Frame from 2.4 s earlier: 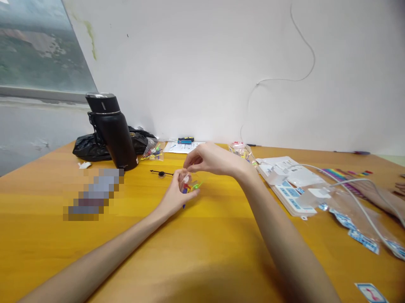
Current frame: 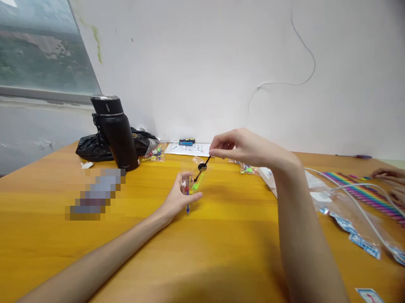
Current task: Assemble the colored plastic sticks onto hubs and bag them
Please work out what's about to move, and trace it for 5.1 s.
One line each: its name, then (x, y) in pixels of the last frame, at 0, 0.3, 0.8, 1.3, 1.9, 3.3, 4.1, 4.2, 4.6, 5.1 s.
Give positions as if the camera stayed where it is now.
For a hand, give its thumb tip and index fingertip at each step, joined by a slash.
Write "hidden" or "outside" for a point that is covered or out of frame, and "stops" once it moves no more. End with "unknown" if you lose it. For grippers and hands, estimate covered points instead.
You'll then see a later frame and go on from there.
clear bag of colored sticks: (194, 183) (200, 185) (201, 190) (203, 183) stops
black stick with round hub: (202, 167) (203, 156) (207, 165) (206, 162) (210, 166) (205, 175) (197, 172) (197, 171) (201, 179) (202, 174)
left hand: (203, 193)/(193, 177) (206, 200)/(198, 180) stops
right hand: (211, 152)/(215, 159) (208, 146)/(213, 152) (216, 151)/(219, 159) (214, 149)/(217, 155) (218, 151)/(220, 157) (209, 163)/(216, 167) (204, 161)/(207, 165) (205, 159)/(208, 164) (207, 167)/(212, 170) (211, 161)/(214, 166)

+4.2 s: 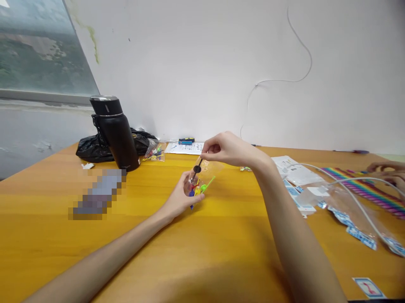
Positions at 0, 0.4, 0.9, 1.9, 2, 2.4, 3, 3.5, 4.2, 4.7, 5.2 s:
clear bag of colored sticks: (199, 183) (200, 184) (201, 183) (198, 182) (198, 179) (200, 179) (197, 181) (197, 185) (194, 191) stops
black stick with round hub: (197, 169) (201, 177) (202, 172) (193, 183) (190, 182) (194, 179) (194, 183) (194, 188) (191, 194) stops
left hand: (207, 195)/(200, 175) (206, 196)/(200, 176) (206, 196)/(200, 175) (206, 192)/(199, 174) (204, 188)/(198, 172) (201, 182)/(192, 179) (203, 186)/(200, 180) (199, 177)/(201, 174) (194, 172)/(194, 168) stops
right hand: (205, 157)/(207, 161) (207, 164)/(212, 167) (210, 159)/(213, 163) (204, 167)/(211, 172) (206, 164)/(212, 168) (211, 159)/(216, 163) (212, 162)/(214, 165) (211, 166)/(210, 169) (207, 169)/(205, 167) (206, 165)/(205, 167) (197, 171)/(200, 167)

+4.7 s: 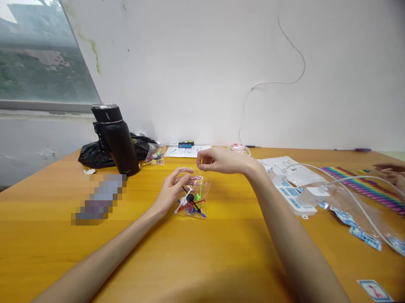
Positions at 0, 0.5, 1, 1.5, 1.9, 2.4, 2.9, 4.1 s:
clear bag of colored sticks: (193, 196) (192, 196) (190, 198) (190, 200) (199, 180) (177, 160) (188, 143) (223, 160)
black stick with round hub: (190, 198) (189, 197) (189, 199) (187, 202) (199, 186) hidden hidden hidden
left hand: (192, 174)/(193, 173) (191, 175)/(193, 174) (190, 174)/(195, 174) (189, 172)/(194, 176) (198, 183)/(198, 175) (188, 174)/(184, 169) (182, 172)/(186, 162) (198, 188)/(201, 192)
right hand: (205, 168)/(204, 170) (195, 174)/(199, 170) (188, 168)/(193, 174) (197, 177)/(201, 177) (200, 157)/(201, 162) (196, 164)/(199, 158) (191, 157)/(191, 148) (228, 159)/(229, 155)

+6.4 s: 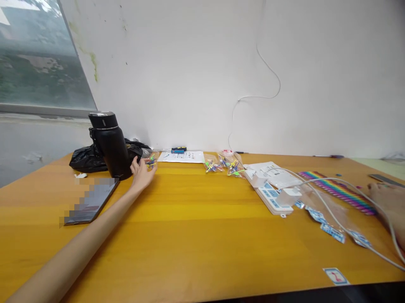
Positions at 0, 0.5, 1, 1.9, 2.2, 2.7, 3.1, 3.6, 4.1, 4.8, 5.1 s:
clear plastic zip bag: (149, 160) (157, 162) (175, 181) (180, 184) (180, 182) (181, 185) (180, 181) (181, 179) (178, 185) (167, 174) (170, 176)
yellow plastic stick: hidden hidden hidden (170, 190) (172, 185) (171, 187) (169, 184) (173, 185) (169, 190) (157, 176) (162, 177)
black stick with round hub: hidden hidden hidden (173, 191) (177, 185) (177, 190) (174, 185) (179, 186) (175, 191) (170, 181) (175, 183)
green stick with hub: hidden hidden hidden (189, 191) (188, 194) (189, 195) (191, 191) (201, 189) (203, 191) (209, 191) (212, 189)
blue stick with hub: hidden hidden hidden hidden hidden (182, 194) (181, 191) (185, 191) (184, 195) (189, 190) (202, 198)
red stick with hub: hidden hidden hidden hidden hidden (179, 178) (182, 180) (191, 181) (190, 186) (196, 187) (194, 187)
left hand: (155, 166)/(150, 161) (160, 181)/(159, 174) (173, 194)/(167, 180) (178, 197)/(178, 175) (179, 195)/(176, 171) (180, 195)/(179, 176) (176, 191)/(177, 174) (176, 190)/(178, 172) (176, 192)/(177, 174) (160, 175)/(158, 159) (162, 176)/(162, 162)

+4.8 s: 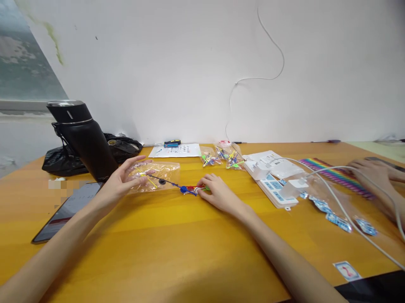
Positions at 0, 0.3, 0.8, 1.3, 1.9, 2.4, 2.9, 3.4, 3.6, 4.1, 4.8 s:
clear plastic zip bag: (155, 177) (159, 178) (167, 185) (160, 177) (173, 188) (172, 194) (172, 187) (159, 176) (152, 169) (156, 166) (146, 163)
yellow plastic stick: (146, 177) (152, 177) (155, 183) (150, 177) (165, 189) (167, 195) (185, 183) (209, 177) (203, 178) (202, 179) (184, 178)
black stick with round hub: (162, 181) (168, 183) (178, 190) (189, 186) hidden hidden (195, 200) stops
blue stick with hub: (184, 190) (199, 200) stops
left hand: (149, 175)/(147, 157) (152, 176)/(152, 160) (159, 184)/(159, 165) (151, 177)/(149, 160) (164, 193)/(166, 168) (166, 198)/(169, 172) (164, 195)/(166, 169) (155, 181)/(152, 161) (152, 173)/(147, 159) (161, 177)/(164, 165) (174, 192)/(176, 178)
right hand: (198, 190)/(198, 190) (197, 182)/(191, 181) (189, 192)/(188, 197) (199, 185)/(199, 191) (194, 185)/(191, 188) (192, 202)/(174, 206) (200, 181)/(194, 181) (218, 167)/(215, 166) (215, 169)/(211, 169) (211, 170)/(208, 171) (198, 179)/(197, 176)

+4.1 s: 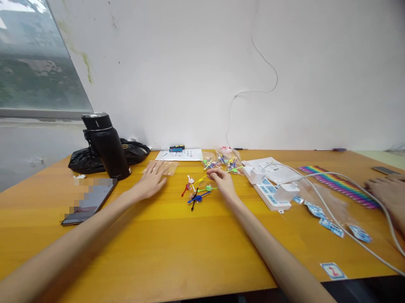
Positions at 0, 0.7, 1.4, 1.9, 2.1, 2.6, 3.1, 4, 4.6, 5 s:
clear plastic zip bag: (161, 167) (153, 165) stops
yellow plastic stick: (201, 180) (184, 178) (175, 190) (175, 194) (174, 194) (181, 201) (185, 182) (188, 172) (183, 174) (179, 172)
white stick with rabbit hub: (191, 180) (191, 180) (191, 180) (191, 180) (191, 180) (191, 180) (191, 180) (191, 180) (191, 180) (182, 187)
left hand: (165, 178)/(168, 167) (175, 189)/(178, 178) (177, 195)/(181, 202) (178, 198)/(182, 201) (178, 199)/(182, 202) (179, 205)/(178, 211) (176, 204)/(175, 212) (179, 205)/(176, 212) (181, 203)/(181, 210) (174, 190)/(178, 189)
right hand: (209, 173)/(207, 173) (196, 179)/(196, 177) (178, 197)/(175, 192) (177, 201)/(175, 197) (179, 199)/(175, 198) (178, 205)/(177, 209) (188, 186)/(185, 192) (188, 174)/(188, 175) (185, 172)/(185, 174) (184, 180)/(180, 178)

